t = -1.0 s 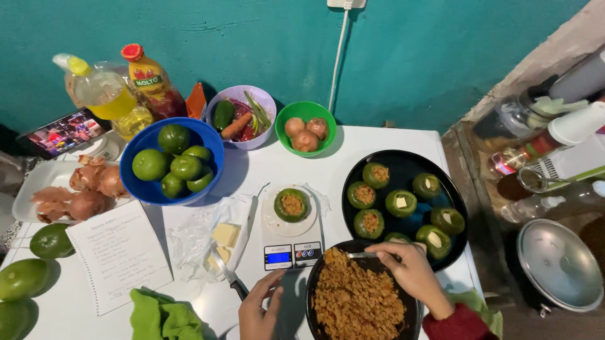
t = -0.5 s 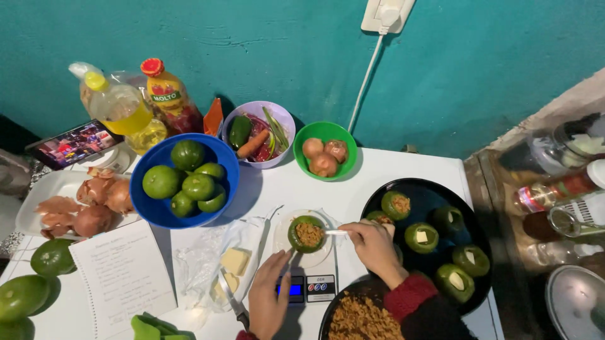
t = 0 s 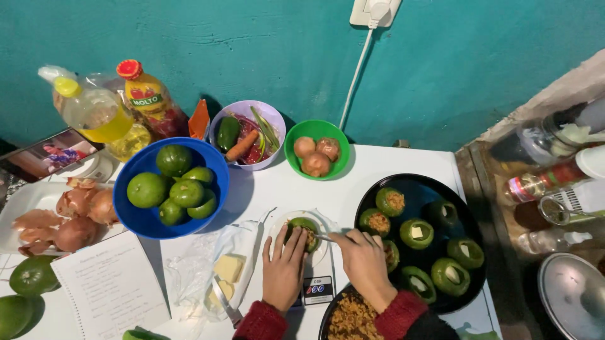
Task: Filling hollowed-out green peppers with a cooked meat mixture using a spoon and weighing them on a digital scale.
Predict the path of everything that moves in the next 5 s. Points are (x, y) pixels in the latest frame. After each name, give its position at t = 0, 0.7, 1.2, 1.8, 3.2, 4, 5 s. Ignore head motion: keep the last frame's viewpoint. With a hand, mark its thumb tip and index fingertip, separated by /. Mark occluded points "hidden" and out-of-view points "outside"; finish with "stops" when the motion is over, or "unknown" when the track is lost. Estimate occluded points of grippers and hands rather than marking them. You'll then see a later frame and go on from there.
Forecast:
metal spoon: (323, 237) (326, 251) (324, 248) (321, 252) (332, 243) (387, 298) (386, 311)
left hand: (306, 253)/(304, 230) (304, 263)/(297, 237) (301, 265)/(291, 240) (303, 259)/(290, 233) (309, 273)/(295, 244) (303, 293)/(292, 261) outside
right hand: (344, 245)/(332, 234) (347, 265)/(334, 248) (342, 262)/(329, 247) (343, 273)/(332, 255) (344, 260)/(333, 242) (413, 305)/(408, 296) (399, 310)/(396, 308)

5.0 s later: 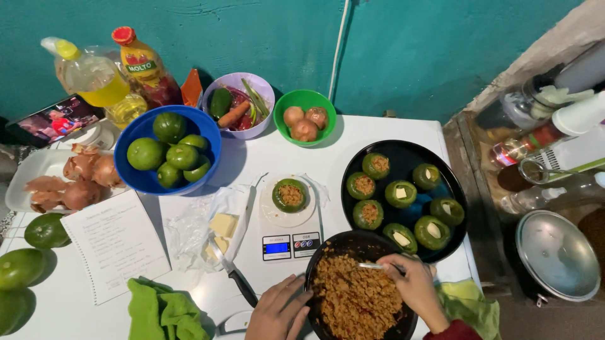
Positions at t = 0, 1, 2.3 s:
metal spoon: (372, 266) (359, 245) (319, 188)
left hand: (307, 308)/(307, 293) (302, 301)/(305, 291) (287, 191)/(299, 180)
right hand: (383, 265)/(381, 264) (377, 244)/(373, 241) (328, 190)/(326, 187)

